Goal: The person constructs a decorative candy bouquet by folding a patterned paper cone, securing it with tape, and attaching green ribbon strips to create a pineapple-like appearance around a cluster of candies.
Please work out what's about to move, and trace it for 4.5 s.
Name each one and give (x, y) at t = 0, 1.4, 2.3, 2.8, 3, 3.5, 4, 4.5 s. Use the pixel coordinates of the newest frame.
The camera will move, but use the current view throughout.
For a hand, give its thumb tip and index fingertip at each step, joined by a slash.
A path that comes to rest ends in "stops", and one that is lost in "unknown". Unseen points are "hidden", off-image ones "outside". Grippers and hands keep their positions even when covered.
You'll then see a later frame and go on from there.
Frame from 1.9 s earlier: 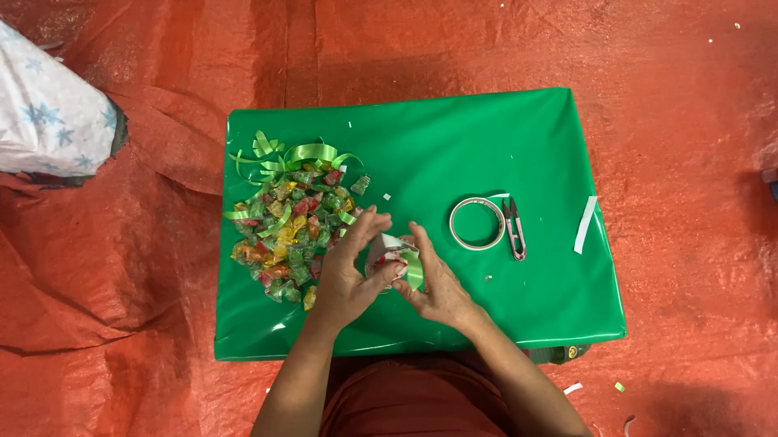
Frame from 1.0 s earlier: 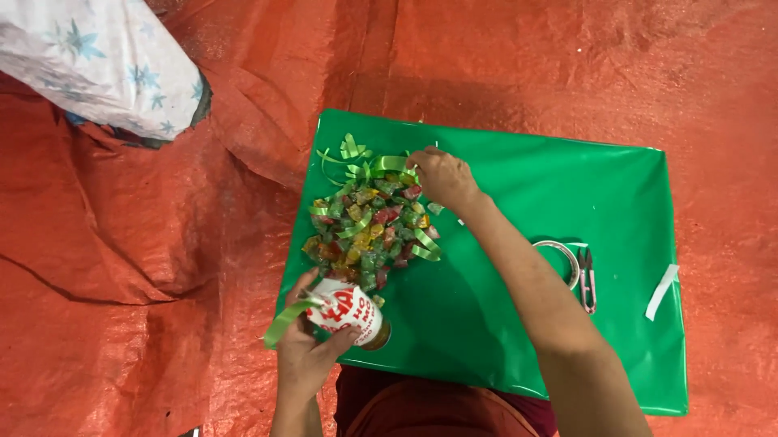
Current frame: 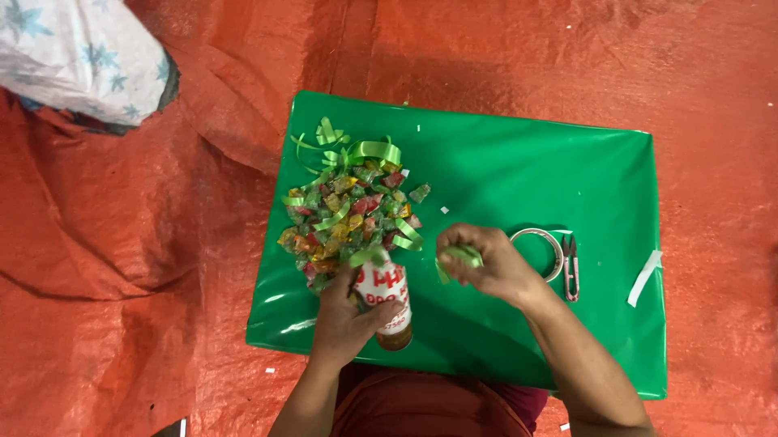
white and red paper cone on a bottle: (385, 297) (406, 295) (402, 305) (404, 307) (403, 308) (405, 304) (405, 307) (395, 301)
green ribbon strip: (457, 256) (463, 328) (466, 356) (444, 359) (444, 357) (443, 354) (453, 343) (425, 331)
left hand: (396, 308)/(381, 265) (422, 313)/(404, 254) (421, 346)/(394, 275) (429, 334)/(410, 283) (427, 323)/(411, 281) (420, 316)/(416, 290) (412, 311)/(416, 302) (412, 314)/(402, 303)
right hand: (443, 262)/(439, 257) (452, 299)/(442, 311) (448, 327)/(441, 334) (440, 329)/(425, 330) (440, 330)/(425, 328) (437, 326)/(424, 328) (447, 324)/(431, 326) (434, 317)/(420, 276)

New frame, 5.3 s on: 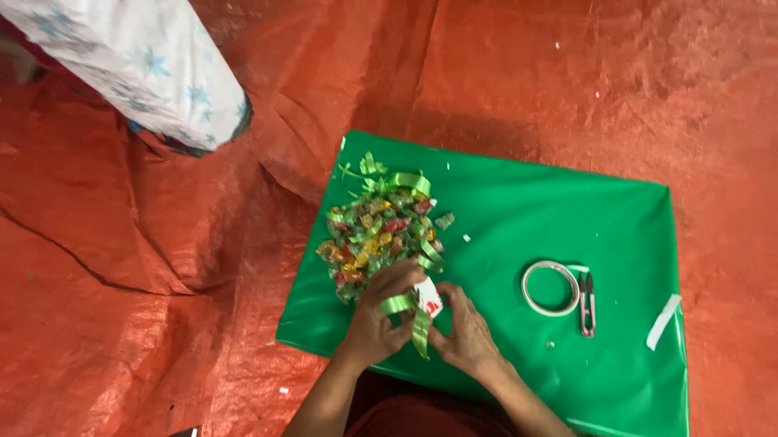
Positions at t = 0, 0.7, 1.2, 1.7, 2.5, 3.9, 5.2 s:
white and red paper cone on a bottle: (424, 299) (415, 303) (407, 307) (414, 307) (410, 298) (392, 304) (396, 301)
green ribbon strip: (421, 334) (392, 342) (374, 333) (382, 332) (383, 329) (355, 335) (358, 332)
green ribbon strip: (430, 251) (430, 251) (436, 248) (465, 258) (413, 317) (377, 339) (384, 339)
left hand: (426, 317)/(423, 277) (419, 330)/(412, 284) (406, 328)/(402, 284) (413, 330)/(410, 290) (417, 322)/(412, 279) (398, 331)/(393, 281) (401, 322)/(399, 285)
right hand: (429, 330)/(438, 288) (424, 336)/(441, 280) (448, 249)/(446, 238) (468, 254)/(466, 250) (422, 309)/(414, 312) (390, 327)/(384, 331) (398, 319)/(387, 317)

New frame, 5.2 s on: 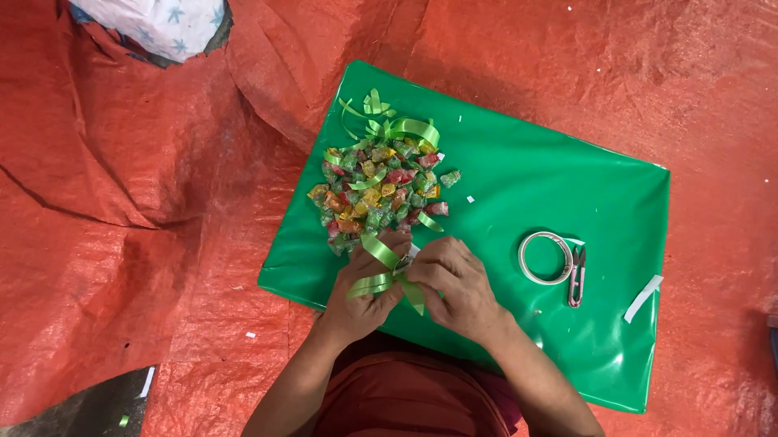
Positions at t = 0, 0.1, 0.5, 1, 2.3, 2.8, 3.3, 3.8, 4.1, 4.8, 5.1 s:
white and red paper cone on a bottle: (407, 257) (407, 257) (413, 264) (419, 257) (409, 260) (409, 260) (409, 260) (409, 260) (409, 260) (420, 257) (424, 260)
green ribbon strip: (370, 285) (370, 286) (371, 281) (376, 273) (366, 265) (366, 265) (366, 265) (366, 265) (366, 265) (380, 261) (386, 238)
green ribbon strip: (412, 294) (412, 293) (411, 279) (416, 273) (403, 269) (403, 269) (403, 269) (403, 269) (403, 269) (420, 268) (419, 258)
green ribbon strip: hidden hidden hidden (400, 123) (431, 255) (507, 284) (418, 363) (463, 354) (455, 354) (462, 269) (459, 265)
left hand: (410, 279)/(412, 241) (411, 280)/(413, 240) (414, 287)/(402, 229) (415, 291)/(412, 234) (356, 308)/(351, 303) (401, 342)/(403, 325) (423, 355)/(439, 341) (448, 360)/(450, 350) (439, 358)/(443, 353) (439, 282)/(403, 231) (430, 277)/(413, 230)
right hand: (416, 276)/(402, 273) (416, 273)/(400, 274) (470, 198)/(460, 184) (409, 118)/(398, 112) (446, 244)/(432, 231) (512, 276)/(513, 273) (452, 357)/(447, 341) (464, 353)/(465, 349) (452, 353)/(454, 351) (454, 249)/(443, 253) (461, 243)/(446, 253)

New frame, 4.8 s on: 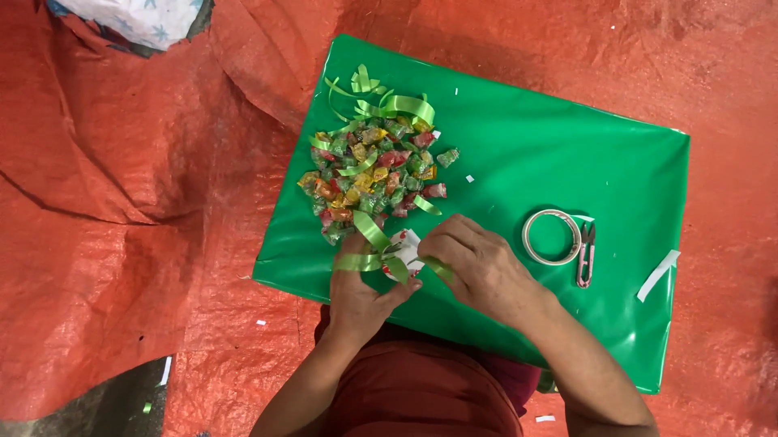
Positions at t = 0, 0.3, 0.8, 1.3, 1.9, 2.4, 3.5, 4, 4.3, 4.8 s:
green ribbon strip: (357, 262) (362, 238) (370, 230) (365, 232) (361, 242) (361, 238) (374, 225) (380, 214) (386, 214) (388, 219)
green ribbon strip: (439, 269) (435, 265) (431, 263) (423, 262) (426, 260) (422, 253) (420, 247) (420, 246) (425, 248) (425, 270)
left hand: (423, 277)/(383, 227) (414, 273)/(394, 225) (415, 273)/(399, 223) (421, 272)/(398, 223) (422, 254)/(414, 230) (406, 255)/(404, 239) (411, 254)/(408, 220) (412, 255)/(401, 210) (422, 271)/(412, 218) (415, 260)/(410, 230)
right hand: (429, 249)/(419, 253) (436, 243)/(422, 252) (433, 244)/(418, 246) (430, 244)/(413, 247) (424, 244)/(414, 247) (414, 247)/(414, 241) (414, 255)/(416, 240) (431, 248)/(429, 237) (437, 257)/(437, 241) (426, 252)/(421, 245)

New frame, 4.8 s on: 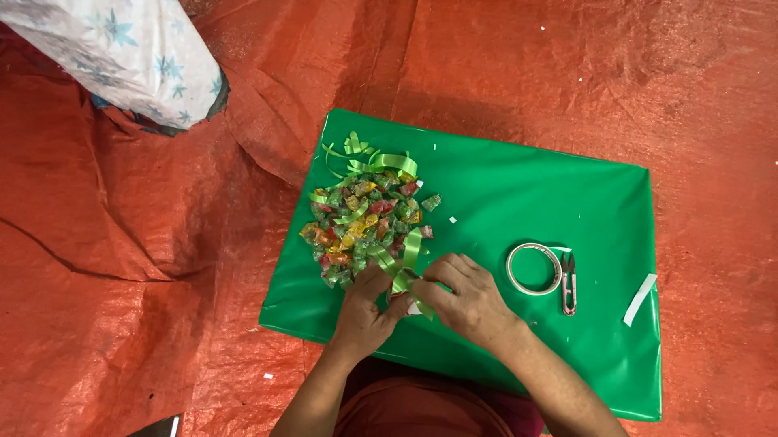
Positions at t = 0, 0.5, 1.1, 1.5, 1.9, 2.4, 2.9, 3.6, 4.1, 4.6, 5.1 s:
green ribbon strip: (385, 261) (377, 267) (394, 270) (392, 263) (394, 261) (394, 248) (401, 254) hidden hidden hidden hidden
green ribbon strip: hidden hidden hidden (383, 158) (377, 155) (464, 252) (451, 300) (442, 304) (440, 305) (429, 305) (428, 311)
left hand: (415, 298)/(408, 270) (420, 289)/(412, 274) (429, 324)/(408, 271) (420, 321)/(414, 270) (417, 322)/(408, 282) (404, 316)/(400, 268) (405, 329)/(399, 273) (422, 301)/(418, 256) (430, 305)/(414, 271) (420, 299)/(415, 266) (422, 304)/(421, 267)
right hand: (422, 290)/(416, 282) (439, 278)/(433, 278) (434, 211)/(423, 200) (397, 160)/(392, 157) (389, 158)/(379, 151) (459, 250)/(456, 253) (450, 300)/(439, 291) (443, 287)/(428, 292) (439, 286)/(422, 292) (452, 288)/(444, 282) (431, 298)/(428, 293)

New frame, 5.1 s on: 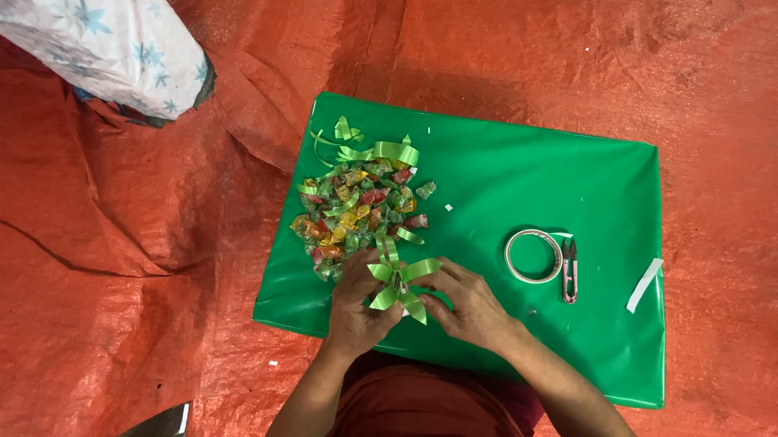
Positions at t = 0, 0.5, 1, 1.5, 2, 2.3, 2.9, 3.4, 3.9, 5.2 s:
white and red paper cone on a bottle: (396, 295) (392, 291) (379, 308) (335, 296) (361, 279) (369, 281) (376, 278) (392, 285) (396, 302) (314, 288)
green ribbon strip: (415, 308) (412, 294) (393, 314) hidden hidden hidden hidden hidden hidden hidden
short green ribbon strip: (410, 235) (410, 235) (410, 235) (410, 235) (412, 222) (463, 188) (469, 209) (463, 205) stops
left hand: (408, 301)/(407, 262) (402, 297)/(390, 252) (398, 331)/(358, 263) (329, 316)/(315, 262) (345, 293)/(340, 255) (348, 289)/(354, 250) (366, 297)/(355, 248) (391, 308)/(387, 257) (390, 325)/(394, 267) (320, 317)/(292, 278)
right hand: (419, 294)/(416, 289) (438, 297)/(429, 278) (406, 336)/(397, 288) (437, 264)/(424, 249) (418, 226)/(417, 220) (464, 199)/(458, 182) (482, 203)/(481, 194) (390, 282)/(389, 227) (396, 292)/(390, 273) (445, 216)/(436, 195)

